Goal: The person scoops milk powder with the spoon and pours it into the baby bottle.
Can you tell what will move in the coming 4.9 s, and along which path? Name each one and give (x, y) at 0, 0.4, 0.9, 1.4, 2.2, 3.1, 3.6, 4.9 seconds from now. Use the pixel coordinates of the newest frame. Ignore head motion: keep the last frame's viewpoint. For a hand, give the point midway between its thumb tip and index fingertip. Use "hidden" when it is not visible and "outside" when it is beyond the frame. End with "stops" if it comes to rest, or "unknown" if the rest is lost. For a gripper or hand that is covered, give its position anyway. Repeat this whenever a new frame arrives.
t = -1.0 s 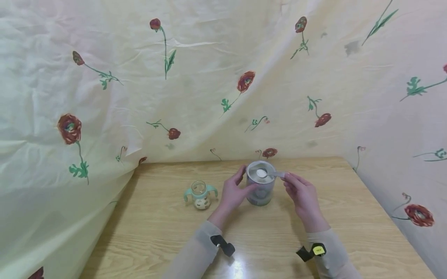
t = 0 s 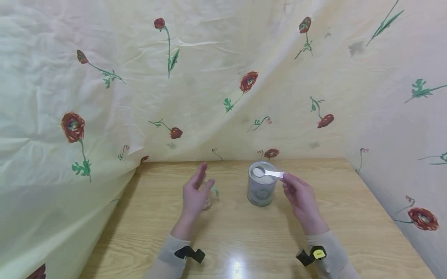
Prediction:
metal measuring spoon: (267, 173) (261, 173) (246, 173) (223, 180) (211, 183) (211, 183) (208, 186) (207, 188)
left hand: (217, 171) (197, 176) (201, 184) (204, 188) stops
right hand: (291, 175) (284, 175) (270, 176) (246, 181) (232, 183) (231, 183) (225, 186) (222, 192)

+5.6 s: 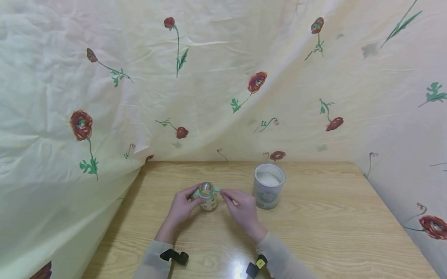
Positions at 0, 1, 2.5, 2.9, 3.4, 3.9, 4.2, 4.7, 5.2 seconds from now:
metal measuring spoon: (212, 190) (213, 190) (235, 174) (264, 167) (276, 174) (276, 175) (276, 176) (272, 180) (272, 183)
left hand: (211, 191) (212, 191) (213, 176) (235, 173) (262, 179) (267, 180) (271, 178) stops
right hand: (229, 193) (229, 193) (256, 177) (286, 172) (296, 175) (290, 178) (288, 179) (282, 181) (281, 182)

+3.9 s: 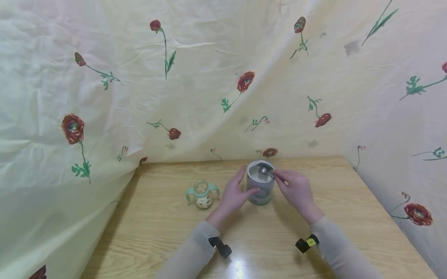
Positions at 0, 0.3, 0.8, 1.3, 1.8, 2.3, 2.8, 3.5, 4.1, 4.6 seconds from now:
right hand: (281, 174) (279, 175) (274, 177) (273, 178) (273, 178) (275, 174) (284, 169) (293, 170) stops

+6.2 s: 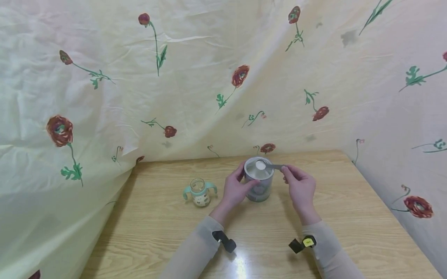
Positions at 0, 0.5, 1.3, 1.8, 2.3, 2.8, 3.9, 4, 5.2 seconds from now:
metal measuring spoon: (269, 166) (268, 169) (268, 169) (269, 167) (268, 164) (261, 164) (231, 169) (229, 170) (208, 181)
right hand: (291, 166) (290, 167) (289, 167) (291, 166) (291, 164) (284, 165) (254, 169) (251, 169) (230, 178)

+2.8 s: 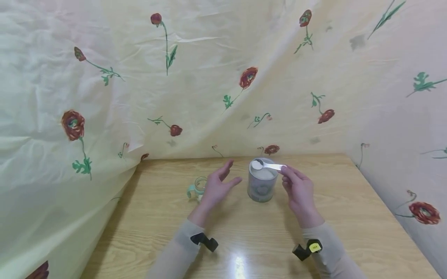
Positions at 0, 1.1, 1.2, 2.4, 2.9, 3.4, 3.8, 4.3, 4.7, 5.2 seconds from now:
metal measuring spoon: (267, 165) (237, 169) (235, 170) (213, 180) (213, 180) (214, 179) (213, 179) (212, 183) stops
left hand: (244, 168) (203, 180) (203, 181) (206, 190) (206, 190) (207, 189) stops
right hand: (289, 166) (260, 170) (257, 170) (235, 178) (234, 178) (233, 176) (231, 176) (228, 182) (227, 183) (224, 186)

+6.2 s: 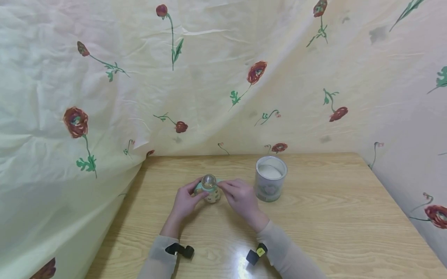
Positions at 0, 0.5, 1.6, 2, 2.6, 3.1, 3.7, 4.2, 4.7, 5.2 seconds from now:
metal measuring spoon: (214, 183) (216, 182) (216, 183) (217, 180) (222, 173) (228, 167) (248, 164) (272, 161) (276, 165) (276, 167)
left hand: (214, 184) (214, 185) (214, 185) (214, 185) (214, 184) (212, 179) (217, 174) (239, 174) (257, 172) (265, 172)
right hand: (227, 186) (229, 183) (228, 184) (232, 180) (241, 173) (249, 168) (269, 165) (294, 164) (292, 165) (287, 169)

